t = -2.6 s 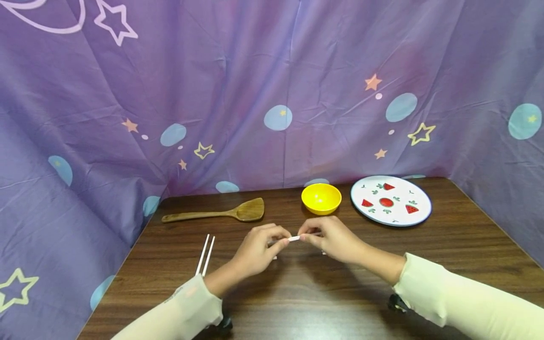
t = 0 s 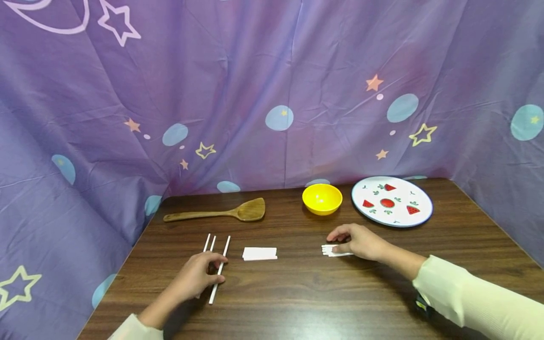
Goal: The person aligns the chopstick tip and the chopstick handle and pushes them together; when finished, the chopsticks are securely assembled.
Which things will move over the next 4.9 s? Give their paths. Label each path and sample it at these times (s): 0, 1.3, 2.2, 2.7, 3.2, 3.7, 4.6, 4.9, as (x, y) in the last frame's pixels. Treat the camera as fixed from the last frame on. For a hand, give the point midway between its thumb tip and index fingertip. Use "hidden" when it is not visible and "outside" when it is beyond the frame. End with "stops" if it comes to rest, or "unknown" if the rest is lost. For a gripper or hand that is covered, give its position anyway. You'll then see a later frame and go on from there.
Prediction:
assembled white chopstick: (220, 269) (210, 265) stops
white chopstick handle: (260, 248) (260, 248) (260, 248) (260, 248) (261, 249) (261, 249) (266, 241) (272, 240)
white chopstick tip: (337, 246) (337, 246) (337, 246) (337, 246) (338, 246) (338, 246) (338, 236) (330, 233)
left hand: (236, 267) (226, 263) (266, 242) (274, 244) (274, 248) (273, 248) (279, 238) (286, 237)
right hand: (335, 243) (335, 244) (335, 244) (335, 245) (336, 247) (337, 245) (336, 234) (329, 232)

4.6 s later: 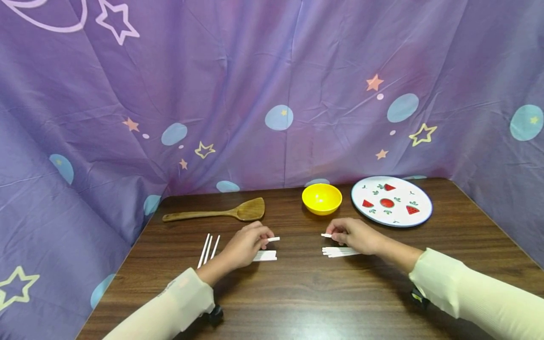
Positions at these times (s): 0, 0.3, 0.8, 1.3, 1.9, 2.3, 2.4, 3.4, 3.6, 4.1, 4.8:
white chopstick handle: (265, 241) (272, 240) (278, 240) (283, 241) (284, 243) (284, 244) (284, 244) (285, 245) (285, 246) (282, 245) (289, 269)
white chopstick tip: (337, 236) (330, 233) (320, 239) (317, 239) (316, 240) (316, 241) (316, 241) (317, 243) (318, 244) (315, 243) (307, 230)
left hand: (278, 238) (286, 237) (296, 237) (302, 240) (304, 241) (304, 242) (304, 243) (307, 244) (307, 244) (303, 244) (302, 257)
right hand: (336, 234) (329, 232) (315, 237) (312, 238) (312, 240) (312, 242) (312, 242) (312, 245) (311, 246) (308, 245) (313, 222)

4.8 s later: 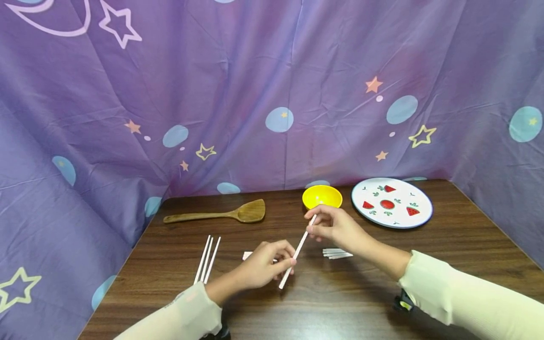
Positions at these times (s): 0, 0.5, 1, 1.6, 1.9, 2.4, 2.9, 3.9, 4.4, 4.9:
white chopstick handle: (289, 270) (298, 273) (291, 278) (260, 287) (239, 290) (215, 287) (208, 283) hidden hidden hidden
white chopstick tip: (308, 231) (302, 231) (294, 236) (266, 247) (247, 252) (225, 253) (216, 251) hidden hidden hidden
left hand: (303, 258) (308, 257) (305, 253) (277, 265) (259, 270) (238, 269) (228, 265) (234, 257) (269, 248) (276, 253)
right hand: (313, 224) (308, 219) (311, 222) (328, 240) (336, 246) (336, 247) stops

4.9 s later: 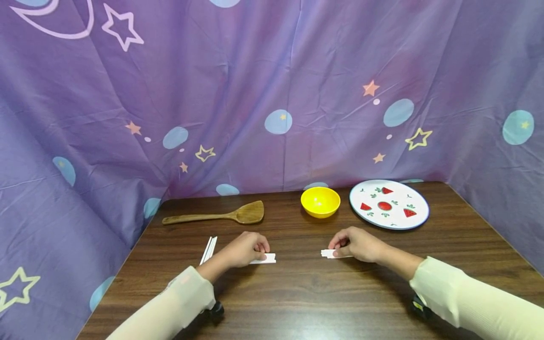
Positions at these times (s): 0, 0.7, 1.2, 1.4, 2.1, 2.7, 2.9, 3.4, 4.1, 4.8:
white chopstick handle: (259, 254) (261, 254) (267, 243) (273, 240) (280, 237) (282, 236) stops
white chopstick tip: (337, 250) (339, 249) (336, 240) (330, 236) (315, 235) (315, 235) (315, 235) (316, 237) stops
left hand: (275, 253) (275, 253) (283, 242) (290, 238) (300, 236) (302, 235) (302, 235) (301, 237) stops
right hand: (337, 251) (338, 247) (335, 238) (329, 234) (310, 235) (310, 235) (310, 235) (312, 236) (312, 238) (311, 241)

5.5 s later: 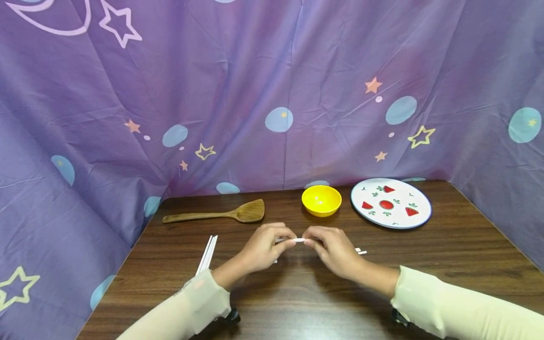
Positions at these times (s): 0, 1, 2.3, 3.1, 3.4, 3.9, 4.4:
white chopstick handle: (284, 240) (281, 260) (230, 286) (206, 284) (206, 284) (203, 285) hidden
white chopstick tip: (317, 240) (307, 232) (238, 249) (218, 252) (218, 252) (212, 254) hidden
left hand: (303, 239) (298, 250) (248, 266) (229, 265) (227, 260) (225, 262) (266, 246)
right hand: (310, 240) (315, 225) (335, 241) (339, 249) stops

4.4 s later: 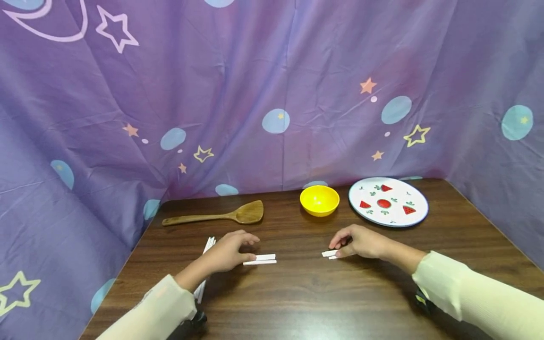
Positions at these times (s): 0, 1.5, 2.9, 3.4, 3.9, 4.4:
white chopstick handle: (259, 256) (262, 254) (282, 227) stops
white chopstick tip: (337, 252) (337, 246) (315, 227) stops
left hand: (265, 247) (276, 252) (298, 226) stops
right hand: (338, 251) (339, 245) (314, 227) stops

